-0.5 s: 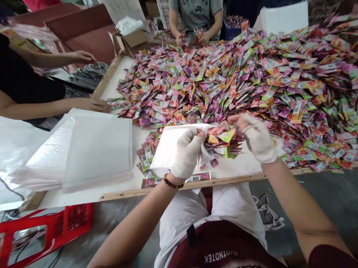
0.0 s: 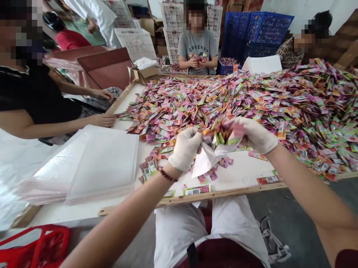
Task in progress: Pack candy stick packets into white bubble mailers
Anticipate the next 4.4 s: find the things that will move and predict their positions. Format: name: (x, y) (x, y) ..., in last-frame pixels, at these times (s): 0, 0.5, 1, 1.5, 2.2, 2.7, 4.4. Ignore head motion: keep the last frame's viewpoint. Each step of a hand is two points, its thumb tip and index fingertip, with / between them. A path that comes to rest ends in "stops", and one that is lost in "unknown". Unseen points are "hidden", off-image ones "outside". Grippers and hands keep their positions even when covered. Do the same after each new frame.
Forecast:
white bubble mailer: (211, 155) (213, 136) (216, 181) (205, 182) (204, 188) (202, 192) (179, 166)
left hand: (206, 134)/(202, 139) (196, 119)/(196, 119) (211, 204)/(205, 210) (210, 224)/(210, 235) (182, 223)/(182, 242) (178, 228)/(175, 243) (172, 166)/(182, 162)
right hand: (226, 129)/(228, 130) (228, 117)/(229, 111) (249, 215)/(246, 214) (210, 215)/(208, 212) (192, 205)/(185, 199) (233, 220)/(232, 223) (226, 184)/(213, 170)

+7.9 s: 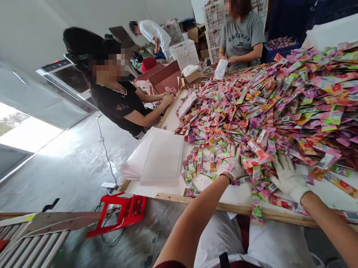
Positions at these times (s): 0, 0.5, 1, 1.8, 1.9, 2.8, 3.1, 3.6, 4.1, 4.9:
bunch of colorful candy packets: hidden hidden hidden hidden hidden hidden (242, 174) (220, 156) (224, 156) (226, 175)
left hand: (250, 167)/(244, 146) (239, 161)/(236, 147) (244, 170)/(243, 156) (257, 183)/(261, 182) (251, 177)/(256, 174) (243, 172)/(241, 164) (239, 177)/(241, 175) (229, 157)/(223, 161) (226, 165)/(226, 162) (222, 178)/(225, 173)
right hand: (272, 172)/(274, 155) (307, 158)/(310, 147) (282, 164)/(284, 153) (283, 156)/(284, 154) (293, 158)/(289, 153) (284, 163)/(288, 154) (289, 163)/(289, 160) (262, 159)/(256, 154) (268, 157)/(261, 148) (266, 172)/(260, 162)

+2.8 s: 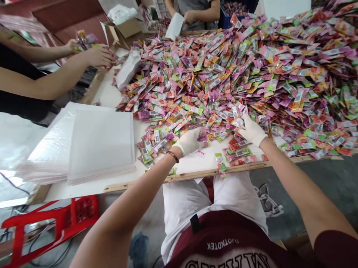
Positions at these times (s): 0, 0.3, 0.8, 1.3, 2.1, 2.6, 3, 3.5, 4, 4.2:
bunch of colorful candy packets: hidden (203, 145) (178, 130) (183, 131) (188, 148) (161, 139) (173, 158) (168, 112) (159, 125) (150, 117)
left hand: (203, 143)/(201, 136) (200, 148)/(201, 146) (188, 129)/(182, 135) (186, 140)/(186, 137) (183, 153)/(185, 148) (161, 148)/(162, 139) (168, 165)/(174, 159) (170, 122)/(170, 117) (164, 128)/(162, 127) (161, 120)/(159, 118)
right hand: (236, 129)/(239, 122) (240, 129)/(240, 127) (220, 129)/(214, 126) (224, 125)/(218, 119) (223, 139)/(218, 132) (220, 141)/(216, 137) (216, 157)/(211, 155) (187, 134)/(181, 125) (195, 134)/(193, 130) (192, 118)/(191, 115)

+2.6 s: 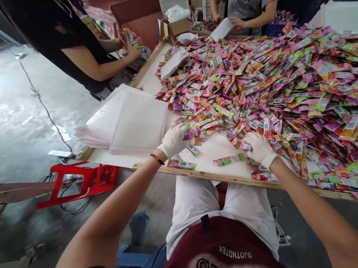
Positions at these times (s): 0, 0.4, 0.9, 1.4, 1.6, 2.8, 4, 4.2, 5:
bunch of colorful candy packets: (190, 133) (196, 154) (203, 109) (191, 120) (186, 110) hidden (183, 127) (199, 145) (200, 139)
left hand: (188, 141)/(190, 133) (190, 159)/(196, 155) (202, 119)/(202, 114) (195, 124)/(193, 122) (194, 115)/(193, 113) unknown
right hand: (245, 149)/(242, 145) (237, 165)/(233, 160) (215, 134)/(210, 124) (223, 136)/(221, 132) (225, 120)/(224, 117) (230, 173)/(226, 166) (222, 130)/(220, 125) (220, 126)/(220, 123) (171, 100)/(165, 97)

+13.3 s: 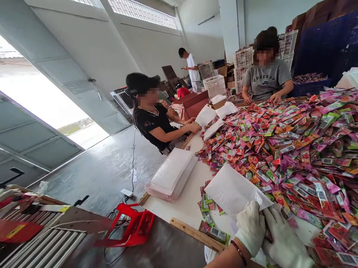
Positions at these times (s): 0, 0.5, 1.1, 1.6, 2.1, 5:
white bubble mailer: (235, 194) (237, 189) (232, 190) (273, 201) (269, 187) (252, 205)
bunch of colorful candy packets: (267, 227) (264, 239) (281, 212) (277, 183) (271, 168) (261, 242)
left hand: (258, 218)/(259, 213) (261, 217)/(265, 214) (266, 194)/(265, 201) (261, 174)/(252, 180) (252, 169)/(248, 171) (253, 256)/(244, 244)
right hand: (265, 233)/(259, 211) (265, 218)/(259, 211) (276, 197)/(276, 201) (284, 185)/(288, 194) (281, 169)/(304, 182) (258, 237)/(255, 241)

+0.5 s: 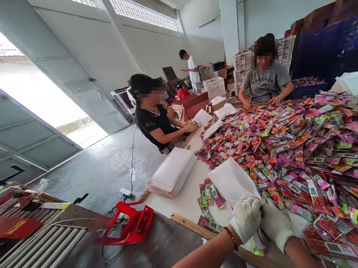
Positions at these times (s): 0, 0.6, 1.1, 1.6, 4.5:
white bubble mailer: (235, 188) (230, 187) (267, 195) (263, 182) (249, 202)
bunch of colorful candy packets: (260, 234) (275, 207) (271, 179) (265, 165) (257, 236)
left hand: (257, 214)/(261, 211) (261, 191)/(260, 197) (256, 170)/(248, 177) (248, 167)/(245, 168) (248, 248)/(241, 238)
right hand: (262, 215)/(256, 209) (271, 194)/(271, 197) (277, 180)/(281, 190) (274, 166)/(294, 177) (254, 230)/(251, 235)

